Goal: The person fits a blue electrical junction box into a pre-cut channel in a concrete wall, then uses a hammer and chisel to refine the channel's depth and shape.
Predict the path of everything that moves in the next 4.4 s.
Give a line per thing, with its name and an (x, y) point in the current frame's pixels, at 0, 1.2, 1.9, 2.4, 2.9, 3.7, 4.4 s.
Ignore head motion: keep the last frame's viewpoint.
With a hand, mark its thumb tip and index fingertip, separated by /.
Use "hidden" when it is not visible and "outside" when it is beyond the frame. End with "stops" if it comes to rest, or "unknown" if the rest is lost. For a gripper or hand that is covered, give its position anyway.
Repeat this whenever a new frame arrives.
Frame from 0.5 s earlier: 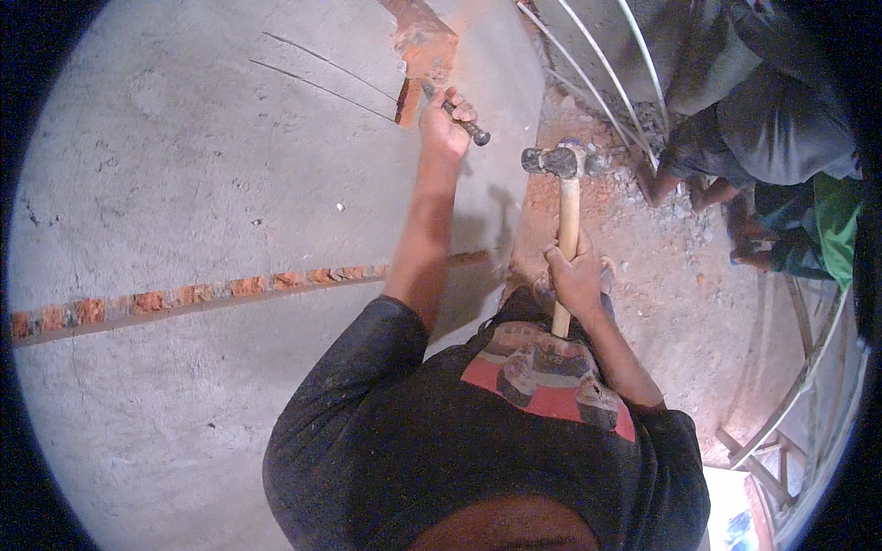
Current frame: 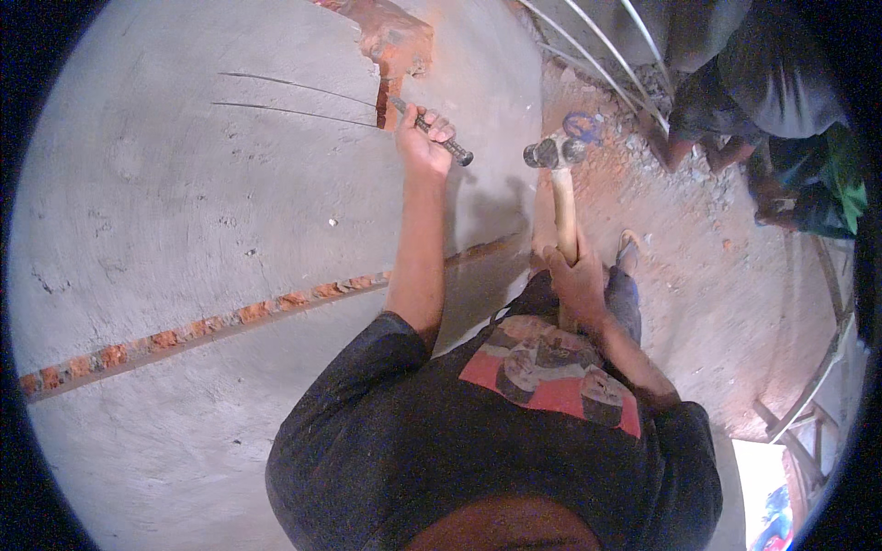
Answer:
steel chisel: (433, 132) (418, 113) (417, 118) (423, 126) (418, 113) (416, 102) (410, 123)
hammer with wooden handle: (562, 200) (719, 189) (689, 191) (590, 141) (676, 168) (572, 192) (504, 159)
left hand: (408, 105)/(418, 113) (391, 97)/(397, 104) (391, 101)/(398, 108) (396, 100)/(407, 109) (388, 94)/(398, 100) (388, 86)/(398, 92) (387, 94)/(393, 105)
right hand: (549, 251)/(567, 228) (690, 172)/(694, 161) (581, 187)/(588, 172) (553, 182)/(559, 176) (613, 174)/(620, 180) (509, 203)/(515, 201) (503, 189)/(512, 178)

